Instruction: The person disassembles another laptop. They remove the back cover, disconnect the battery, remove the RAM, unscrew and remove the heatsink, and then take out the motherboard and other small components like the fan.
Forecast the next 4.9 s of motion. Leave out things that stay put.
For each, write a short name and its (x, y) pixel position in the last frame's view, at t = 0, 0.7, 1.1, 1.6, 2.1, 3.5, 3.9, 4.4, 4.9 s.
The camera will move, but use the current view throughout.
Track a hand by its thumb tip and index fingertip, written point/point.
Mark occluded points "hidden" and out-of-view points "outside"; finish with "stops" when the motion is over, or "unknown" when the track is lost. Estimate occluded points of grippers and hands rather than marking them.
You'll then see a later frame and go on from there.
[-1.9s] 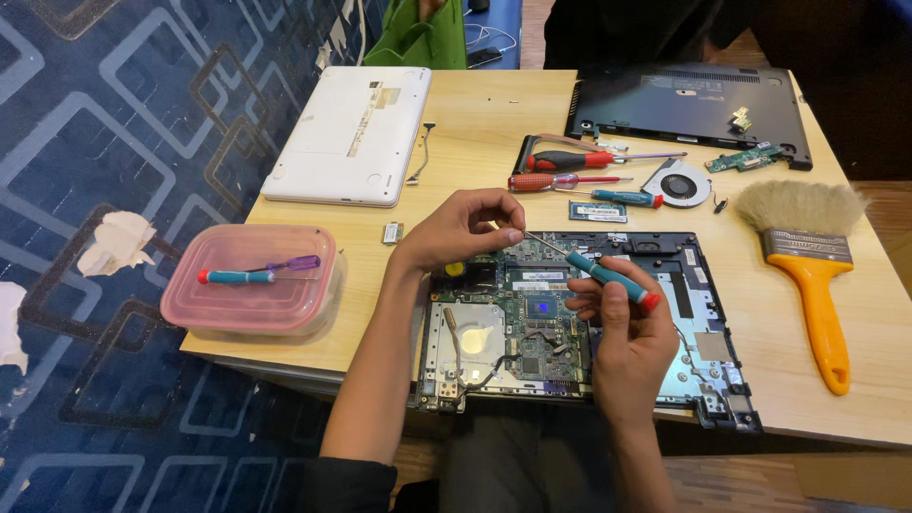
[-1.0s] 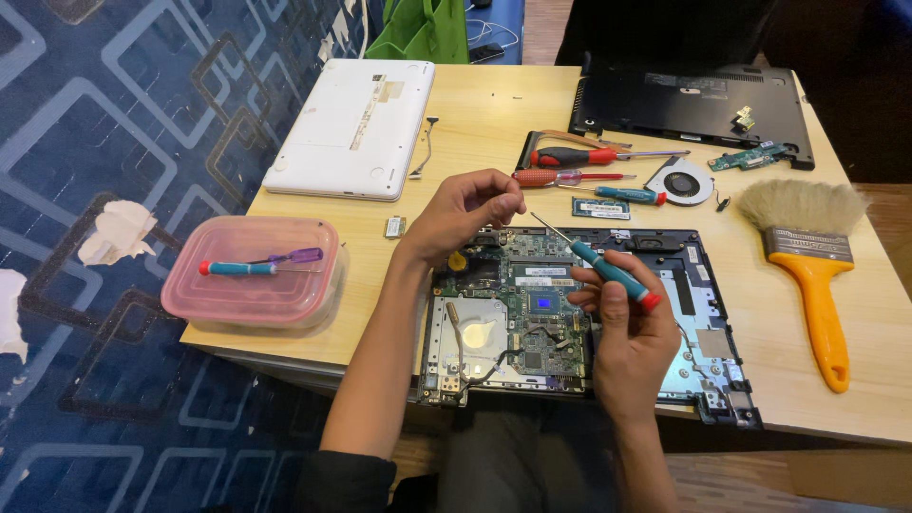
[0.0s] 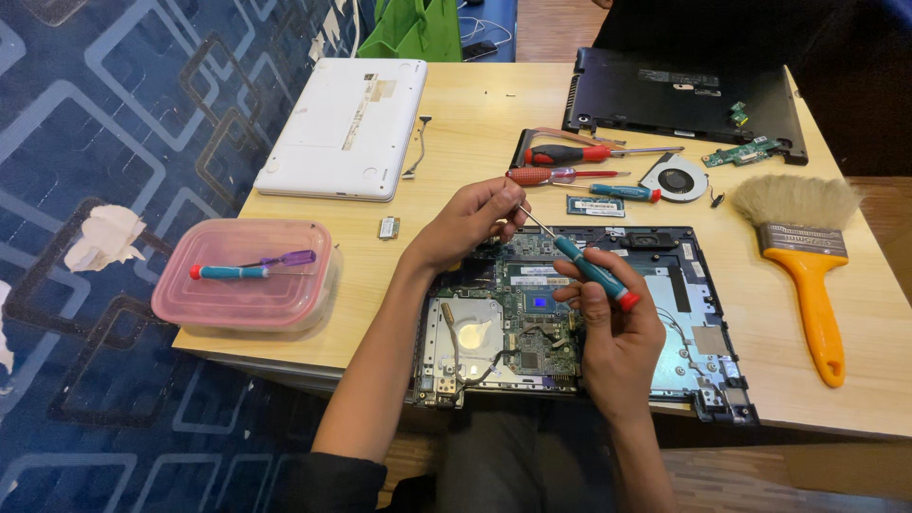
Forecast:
teal screwdriver with red cap: (580, 259) (577, 261) (576, 262) (575, 262) (578, 262) (456, 197) (455, 196) (450, 199) (442, 198)
left hand: (516, 187)/(522, 209) (516, 194)/(522, 213) (520, 196)/(524, 212) (521, 193)/(521, 216) (520, 189)/(522, 216) (436, 261)/(434, 235) (435, 258)/(437, 243) stops
right hand: (589, 285)/(588, 255) (582, 284)/(582, 258) (583, 283)/(581, 256) (580, 283)/(578, 255) (582, 284)/(581, 256) (446, 176)/(456, 180) (445, 180)/(456, 183) (443, 183)/(453, 186) (429, 184)/(443, 186)

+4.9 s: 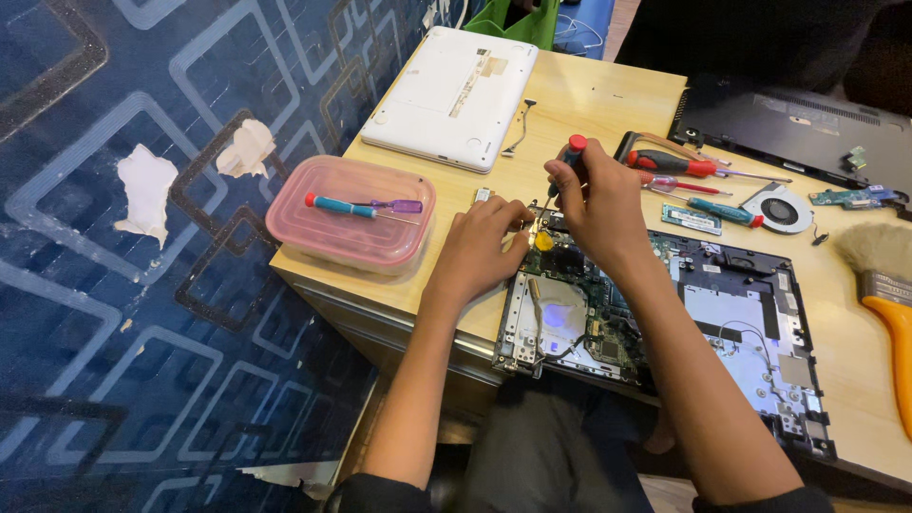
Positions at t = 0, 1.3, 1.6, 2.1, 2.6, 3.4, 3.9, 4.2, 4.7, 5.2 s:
teal screwdriver with red cap: (559, 178) (569, 180) (569, 180) hidden hidden hidden hidden hidden hidden (551, 152)
left hand: (528, 234)/(529, 224) (582, 144)/(603, 120) (579, 146)/(602, 124) (578, 143)/(598, 122) (573, 143)/(593, 122) (565, 133)/(585, 111) (564, 130)/(586, 109) (578, 135)/(598, 113) (576, 133)/(597, 111) (574, 125)/(558, 130)
right hand: (551, 161)/(561, 167) (547, 178)/(552, 180) (543, 181)/(559, 179) (547, 176)/(565, 171) (549, 181)/(545, 174) (543, 167)/(546, 154) (549, 173)/(546, 160) (552, 175)/(556, 158) (550, 180)/(550, 168) (536, 175)/(549, 163)

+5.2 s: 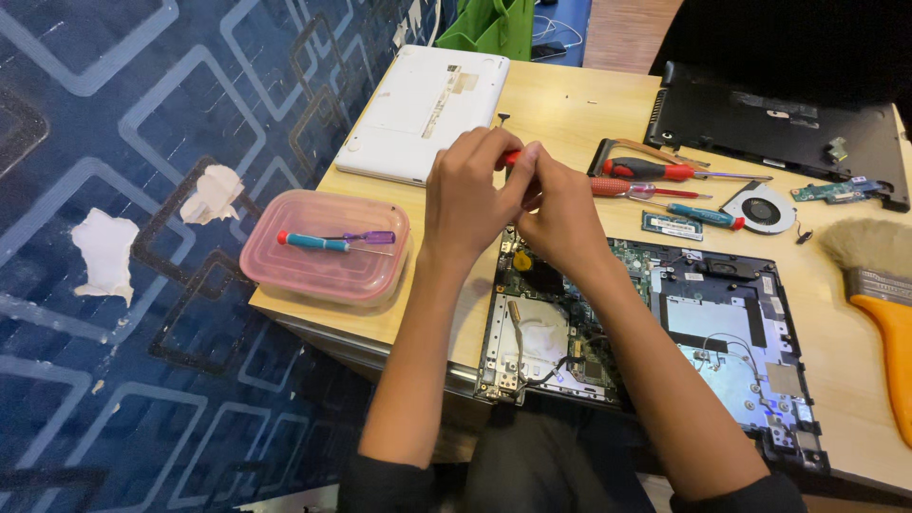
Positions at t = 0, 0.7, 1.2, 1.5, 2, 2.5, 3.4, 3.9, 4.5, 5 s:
teal screwdriver with red cap: (519, 174) hidden hidden hidden (605, 170) (801, 208) (752, 229) (757, 233) stops
small dark screw piece: hidden hidden hidden hidden (514, 221) hidden hidden (536, 192) (533, 197) (545, 199)
left hand: (538, 148)/(522, 152) (585, 132)/(554, 129) (565, 128)/(518, 113) (581, 122)/(529, 106) (535, 80)/(536, 106) (533, 161)/(537, 167) (519, 216)/(494, 225) (523, 185)/(521, 202) (518, 185)/(527, 191) (531, 195)/(535, 195)
right hand: (508, 196)/(519, 184) (518, 206)/(510, 195) (507, 207)/(501, 191) (501, 197)/(517, 197) (578, 181)/(598, 164) (797, 224)/(805, 207) (748, 245)/(752, 218) (750, 247)/(753, 220) stops

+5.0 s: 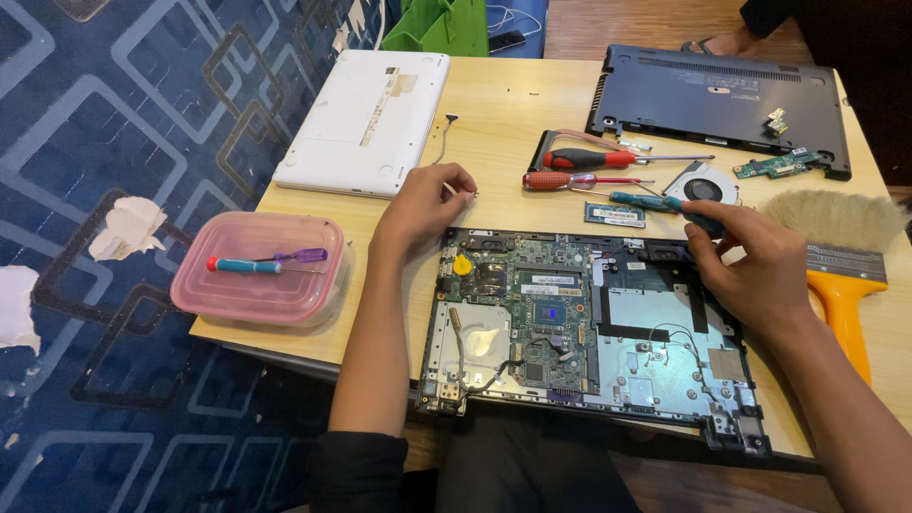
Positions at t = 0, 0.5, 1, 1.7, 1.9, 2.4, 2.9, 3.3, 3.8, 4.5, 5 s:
left hand: (467, 197)/(472, 197) (467, 188)/(475, 187) (481, 204)/(490, 201) (488, 206)/(490, 209) (486, 200)/(489, 204) (483, 178)/(472, 185) (486, 176)/(466, 187) (472, 155)/(461, 169) (480, 190)/(470, 188) (456, 194)/(458, 181) (450, 195)/(456, 179)

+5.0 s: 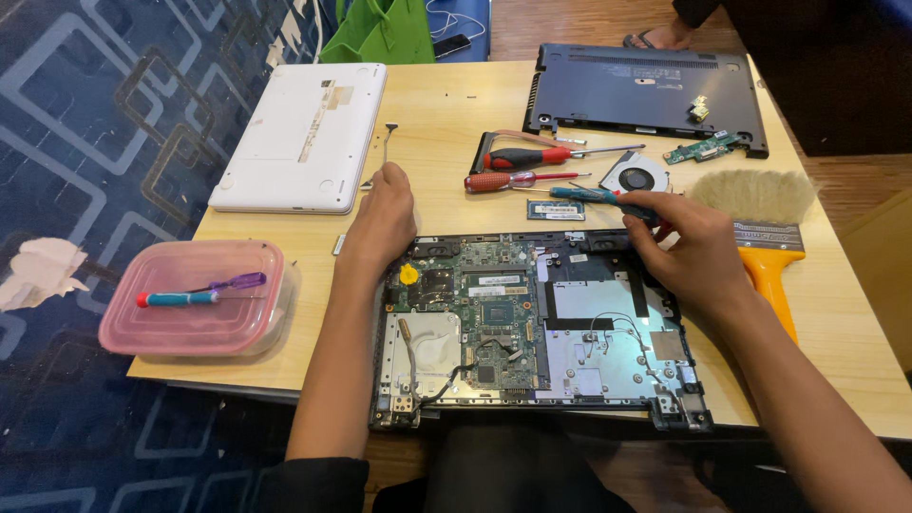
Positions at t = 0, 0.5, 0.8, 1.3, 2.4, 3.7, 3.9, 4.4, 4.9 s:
teal screwdriver with red cap: (631, 209) (629, 209) (629, 210) (631, 210) (630, 211) (617, 217) (612, 219) stops
left hand: (394, 204)/(399, 188) (387, 210)/(405, 193) (391, 209)/(407, 191) (408, 199)/(407, 199) (395, 205)/(399, 202) (409, 198)/(409, 197) (411, 193)/(412, 196) (508, 371)/(514, 356) (391, 381)/(406, 374)
right hand: (627, 221)/(622, 196) (628, 221)/(621, 199) (629, 224)/(621, 199) (632, 223)/(624, 201) (630, 224)/(622, 202) (624, 232)/(619, 209) (619, 235)/(609, 217) (619, 240)/(611, 218) (623, 244)/(614, 220)

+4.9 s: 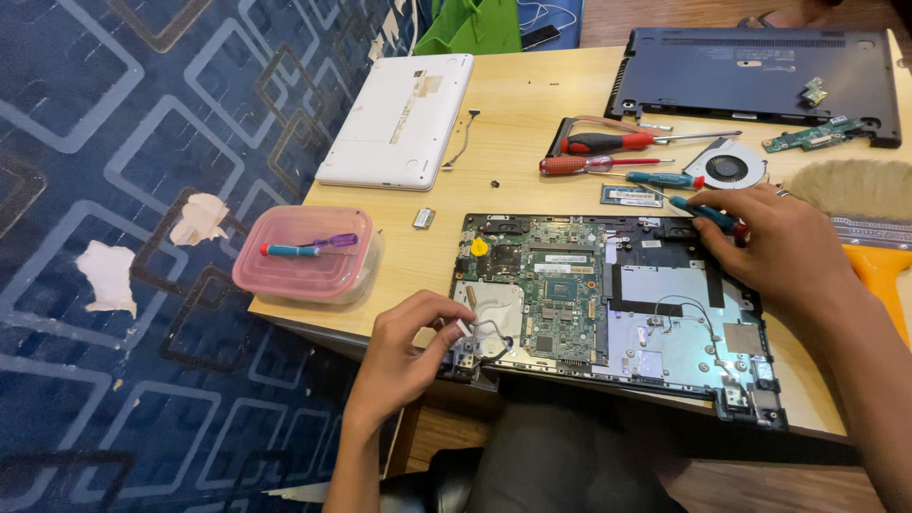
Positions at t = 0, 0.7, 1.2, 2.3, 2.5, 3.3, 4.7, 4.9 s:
grey and black laptop display cable: (477, 326) (461, 346) (468, 344) (465, 334) (465, 325) (452, 349) (457, 335) hidden
left hand: (458, 325)/(472, 321) (473, 338)/(467, 337) (473, 360)/(474, 349) (457, 344)/(444, 318) (447, 340)/(438, 311) (437, 353)/(444, 343) (438, 327)/(446, 315) (485, 373)/(488, 365)

